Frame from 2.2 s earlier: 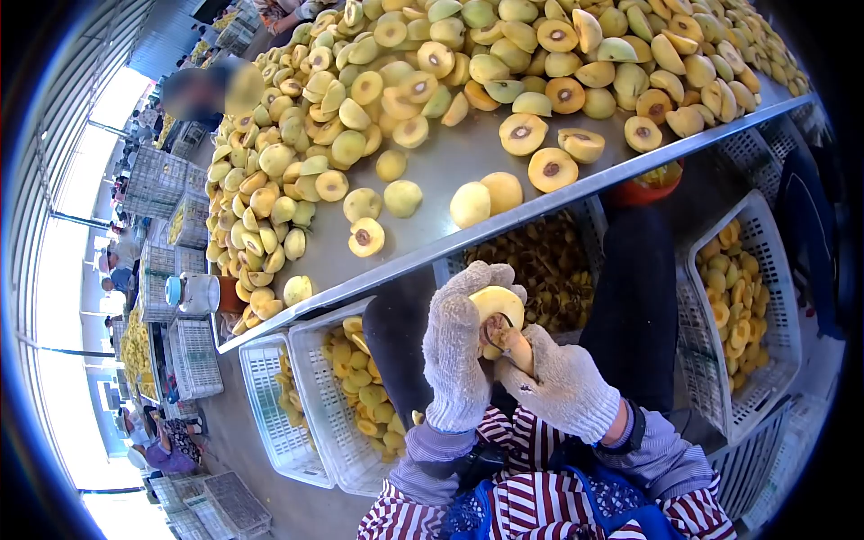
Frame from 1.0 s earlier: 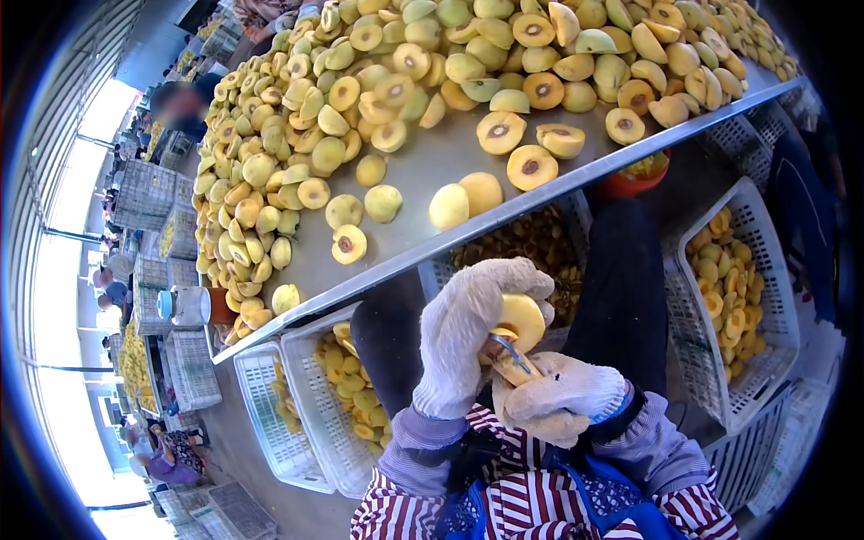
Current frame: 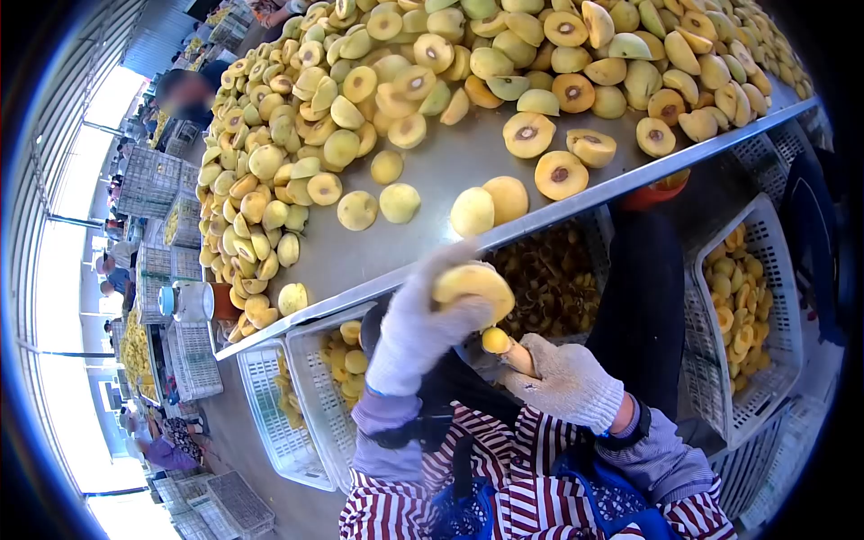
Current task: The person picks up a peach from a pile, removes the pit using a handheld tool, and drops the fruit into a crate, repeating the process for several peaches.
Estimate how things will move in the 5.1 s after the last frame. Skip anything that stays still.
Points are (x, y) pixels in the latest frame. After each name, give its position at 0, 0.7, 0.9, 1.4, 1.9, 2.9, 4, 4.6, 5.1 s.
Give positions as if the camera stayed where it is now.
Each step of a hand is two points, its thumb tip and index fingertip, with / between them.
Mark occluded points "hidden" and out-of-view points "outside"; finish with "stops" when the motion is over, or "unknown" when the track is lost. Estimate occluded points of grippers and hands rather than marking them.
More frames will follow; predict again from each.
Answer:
pitting tool with wooden handle: (513, 355) (528, 351) (526, 356) (548, 383) (548, 339) (548, 342) (560, 371) (553, 338) (556, 331)
small yellow peach half: (475, 292) (503, 327) (518, 331) (547, 344) (355, 323) hidden hidden hidden hidden
pale yellow peach half: (473, 212) (473, 212) (473, 212) (473, 212) (473, 212) (535, 318) (579, 333) hidden hidden
large orange-yellow peach half: (506, 198) (506, 198) (506, 198) (506, 198) (506, 198) (506, 198) (506, 198) (506, 198) (488, 160)
left hand: (483, 298)/(461, 249) (458, 325)/(476, 282) (483, 325)/(492, 282) (561, 341)/(559, 304) (380, 301)/(358, 290) (507, 276)/(548, 269) (556, 300)/(574, 283) (449, 253)/(436, 222) (504, 169)/(476, 140)
right hand: (505, 381)/(522, 361) (511, 381)/(531, 356) (508, 384)/(525, 360) (536, 419)/(533, 428) (535, 372)/(536, 368) (531, 363)/(553, 348) (556, 418)/(548, 427) (539, 365)/(543, 364) (544, 355)/(553, 342)

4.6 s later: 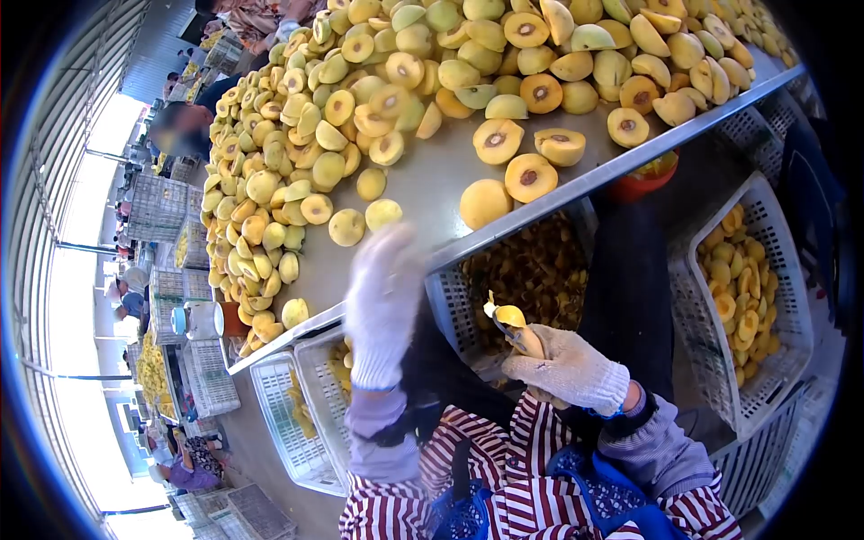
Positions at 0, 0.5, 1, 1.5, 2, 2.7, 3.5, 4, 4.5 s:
pitting tool with wooden handle: (522, 339) (528, 332) (532, 331) (535, 334) (537, 332) (529, 340) (545, 344) (555, 359) (553, 363)
large orange-yellow peach half: (485, 204) (460, 170) (470, 275) (493, 298) (520, 307) (489, 308) (517, 311) (543, 315) (554, 305)
left hand: (416, 263)/(402, 236) (473, 178)/(446, 152) (467, 261)/(467, 236) (467, 273)/(477, 252) (497, 293)/(494, 255) (473, 306)/(479, 267) (529, 333)/(505, 281) (574, 343)/(550, 273) (508, 265)/(547, 254)
right hand: (508, 365)/(515, 364) (514, 356)/(528, 342) (520, 353)/(541, 339) (517, 354)/(539, 343) (516, 353)/(532, 341) (515, 360)/(533, 349) (519, 365)/(519, 363) (541, 387)/(543, 407) (545, 409)/(543, 417)

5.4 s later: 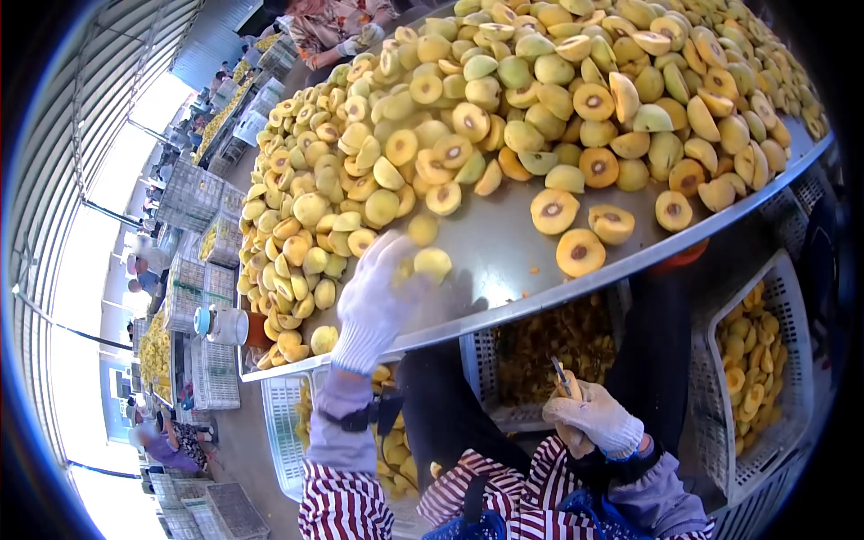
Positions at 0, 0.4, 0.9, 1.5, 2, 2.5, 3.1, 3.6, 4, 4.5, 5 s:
pitting tool with wooden handle: (567, 383) (566, 372) (558, 380) (549, 378) (553, 383) (549, 393) (524, 429) (531, 457) (543, 457) (530, 467) (537, 462)
golden peach half: hidden hidden hidden (474, 183) (498, 208) (493, 330) (505, 420) (524, 434) (522, 424) (538, 438) (541, 426)
left hand: (422, 282)/(404, 245) (479, 159)/(455, 143) (407, 205)/(388, 188) (428, 256)/(426, 241) (501, 219)/(493, 183) (449, 302)/(498, 288) (468, 411)/(514, 367) (520, 425)/(536, 392) (535, 435)/(524, 390) (531, 437)/(550, 390) (539, 457)/(555, 382)
right hand: (547, 407)/(553, 419) (546, 394)/(552, 403) (536, 402)/(546, 409) (530, 401)/(538, 407) (536, 400)/(538, 403) (526, 415)/(534, 410) (503, 453)/(520, 429) (499, 483)/(501, 471) (513, 480)/(522, 485) (521, 491)/(522, 509) (536, 474)/(525, 496)

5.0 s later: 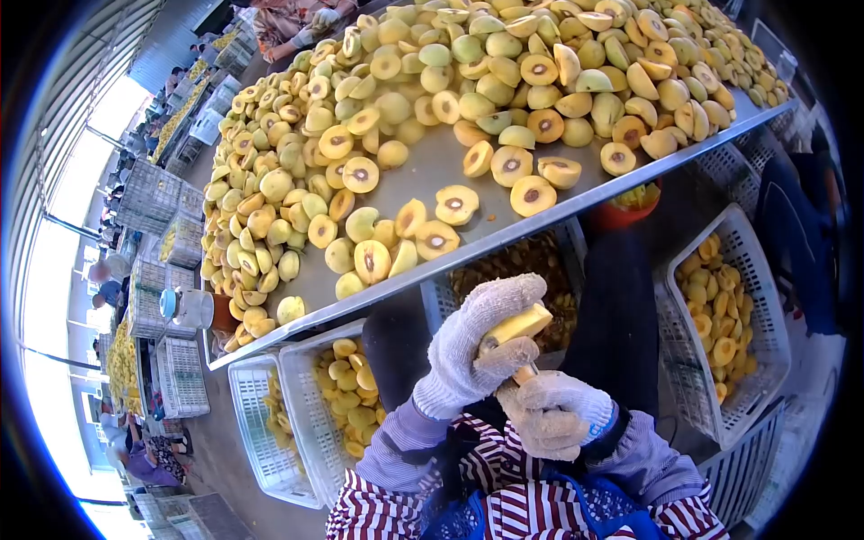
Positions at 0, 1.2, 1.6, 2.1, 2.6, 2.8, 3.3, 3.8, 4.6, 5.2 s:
pitting tool with wooden handle: (521, 373) (541, 314) (509, 335) (504, 338) (505, 340) (502, 340) (512, 335) (514, 343) (551, 310) (517, 334)
golden peach half: (518, 325) (358, 332) hidden hidden hidden hidden hidden hidden hidden hidden
orange peach half: (373, 261) (373, 261) (374, 256) (387, 253) (463, 299) (478, 311) (500, 301) (506, 307) (500, 322) (499, 307)
left hand: (524, 347)/(524, 283) (346, 319)/(343, 299) (378, 267)/(349, 250) (392, 253)/(375, 233) (432, 281)/(455, 257) (440, 290)/(468, 264) (477, 290)/(486, 264) (493, 285)/(500, 270) (504, 327)/(488, 279) (473, 300)/(474, 266)
right hand: (523, 386)/(517, 412) (535, 343)/(535, 363) (497, 367)/(506, 381) (487, 362)/(486, 359) (484, 365)/(491, 358) (481, 363)/(495, 356) (490, 362)/(488, 363) (492, 362)/(491, 365) (525, 333)/(521, 324) (499, 355)/(503, 348)

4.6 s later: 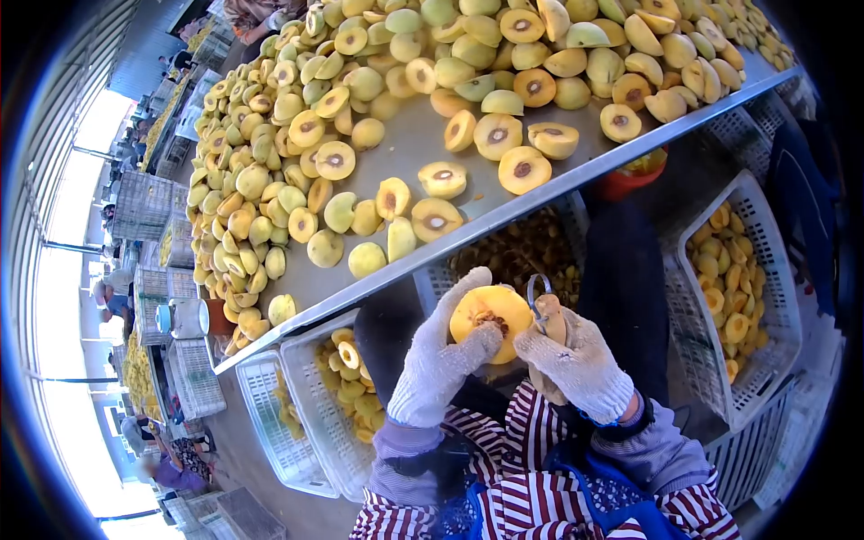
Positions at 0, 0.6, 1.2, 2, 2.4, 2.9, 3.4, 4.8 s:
pitting tool with wooden handle: (547, 312) (509, 337) (529, 355) (530, 374) (541, 372) (467, 406) (487, 336) (517, 319)
orange peach half: (490, 323) (483, 316) (511, 318) (545, 341) (486, 316) hidden hidden hidden
greenish-yellow peach half: (401, 239) (401, 239) (401, 239) (401, 239) (401, 239) (401, 239) (401, 239) (427, 343)
left hand: (493, 331)/(474, 275) (448, 318)/(453, 269) (514, 341)/(500, 278) (497, 336)/(556, 288) (434, 293)/(477, 261) (381, 373)/(353, 334) (438, 305)/(417, 270) (452, 361)/(421, 318)
right hand: (516, 341)/(512, 328) (488, 363)/(495, 350) (506, 383)/(505, 394) (555, 388)/(537, 413) (541, 379)/(558, 416) (463, 436)/(476, 447) (482, 363)/(489, 360) (496, 353)/(488, 338)

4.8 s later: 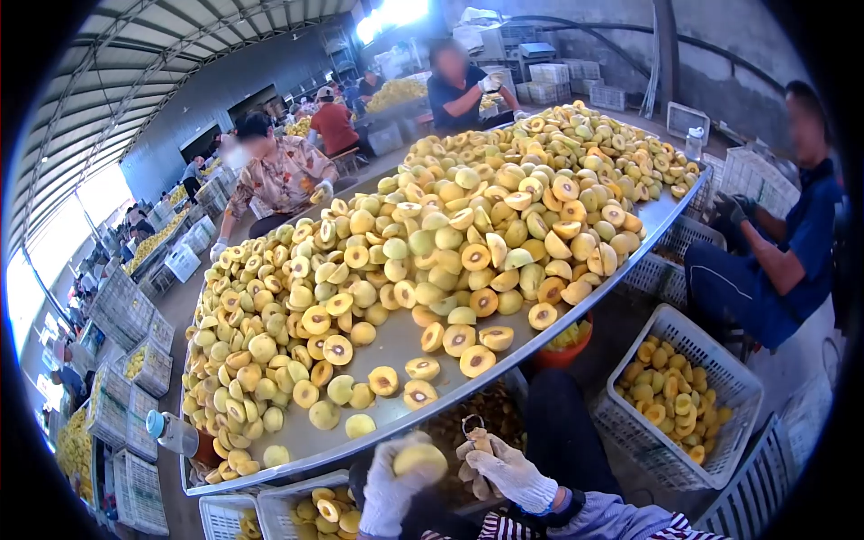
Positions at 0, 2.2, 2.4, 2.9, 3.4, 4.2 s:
pitting tool with wooden handle: (478, 437) hidden hidden (472, 459) stops
greenish-yellow peach half: (420, 463) hidden hidden (393, 431) (441, 430) (469, 433)

